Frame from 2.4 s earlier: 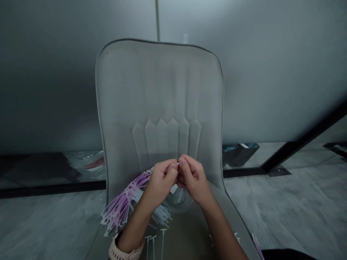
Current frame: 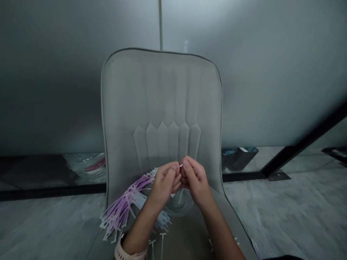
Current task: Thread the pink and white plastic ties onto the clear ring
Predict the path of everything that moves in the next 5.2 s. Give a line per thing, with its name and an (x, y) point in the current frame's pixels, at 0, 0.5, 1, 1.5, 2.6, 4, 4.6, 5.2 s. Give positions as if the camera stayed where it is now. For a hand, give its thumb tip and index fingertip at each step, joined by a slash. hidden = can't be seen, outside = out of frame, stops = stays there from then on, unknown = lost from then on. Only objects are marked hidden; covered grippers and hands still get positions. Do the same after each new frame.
pale pink plastic tie: (180, 166) (179, 168) (179, 167) (178, 167) (179, 166) (179, 166) (178, 167) (167, 174)
pink plastic tie with white end: hidden hidden hidden hidden hidden (184, 164) (185, 163) (190, 160)
left hand: (183, 167)/(173, 177) (182, 167)/(173, 177) (179, 165)/(173, 180) (178, 165)/(173, 179) (178, 162)/(174, 178) (178, 164)/(173, 175) (178, 163)/(175, 177) (172, 158)/(171, 173)
right hand: (183, 161)/(185, 175) (181, 161)/(183, 175) (181, 161)/(183, 176) (180, 162)/(182, 176) (181, 161)/(182, 176) (183, 159)/(185, 174) (185, 156)/(188, 168) (191, 153)/(191, 166)

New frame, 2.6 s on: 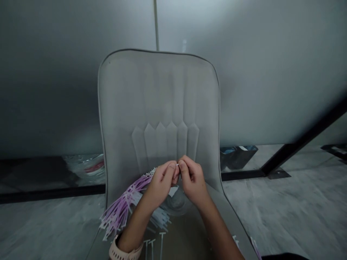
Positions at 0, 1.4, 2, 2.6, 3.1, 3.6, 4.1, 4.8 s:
pale pink plastic tie: (177, 165) (177, 165) (176, 167) (165, 173) (169, 166) (170, 177) (173, 166) (178, 166)
pink plastic tie with white end: hidden (181, 164) (183, 162) (188, 159) (186, 162) (186, 163) (183, 161) (181, 165)
left hand: (176, 162)/(172, 178) (176, 163)/(171, 175) (176, 162)/(173, 176) (170, 158)/(169, 173) (174, 160)/(172, 171) (176, 164)/(174, 174) stops
right hand: (179, 160)/(180, 176) (181, 158)/(183, 173) (183, 155)/(186, 167) (188, 152)/(189, 165) (185, 154)/(186, 167) (185, 155)/(185, 167) (182, 158)/(184, 168) (181, 160)/(183, 173)

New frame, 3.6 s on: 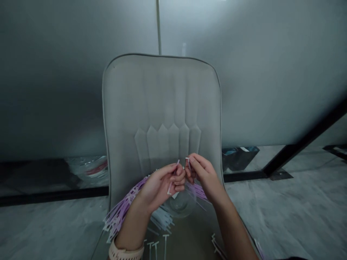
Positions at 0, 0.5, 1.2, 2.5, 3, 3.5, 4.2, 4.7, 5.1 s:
pale pink plastic tie: (173, 178) (176, 167) (181, 167) (181, 167) (181, 168) (181, 167) (182, 168) stops
left hand: (179, 165)/(177, 175) (180, 165)/(174, 177) (181, 166)/(172, 178) (180, 167)/(173, 179) (183, 168)/(174, 179) (185, 168)/(176, 178) (184, 169)/(175, 180) stops
right hand: (188, 156)/(188, 167) (184, 159)/(187, 169) (184, 161)/(186, 174) (183, 159)/(186, 174) (182, 161)/(185, 175) stops

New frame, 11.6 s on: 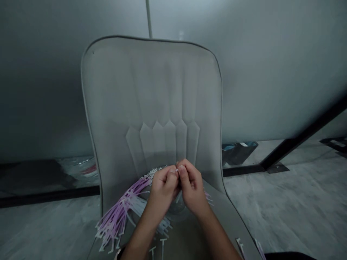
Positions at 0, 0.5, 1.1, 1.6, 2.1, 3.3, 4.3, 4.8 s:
pale pink plastic tie: (177, 170) (176, 170) (176, 172) (177, 174) (180, 181) (189, 198) (192, 193) (187, 200)
left hand: (180, 168)/(172, 183) (179, 167)/(170, 183) (177, 171)/(174, 188) (172, 176)/(173, 185) (175, 174)/(175, 182) (175, 181)/(170, 194) (173, 184)/(177, 191) (170, 185)/(177, 192)
right hand: (180, 165)/(179, 179) (178, 165)/(179, 179) (177, 168)/(180, 182) (175, 168)/(179, 182) (176, 166)/(181, 181) (174, 178)/(183, 193) (180, 174)/(182, 187) (182, 179)/(184, 191)

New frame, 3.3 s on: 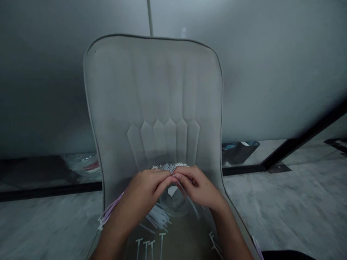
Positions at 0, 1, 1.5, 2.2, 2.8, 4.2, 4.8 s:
left hand: (174, 178)/(170, 191) (172, 181)/(176, 188) (169, 182)/(176, 189) (179, 177)/(175, 180) (180, 174)/(179, 180) (179, 172)/(182, 177) (176, 173)/(180, 174)
right hand: (173, 175)/(181, 189) (179, 171)/(181, 184) (181, 177)/(183, 188) (181, 176)/(191, 188) (182, 171)/(189, 185) (183, 171)/(185, 186) (185, 169)/(190, 183)

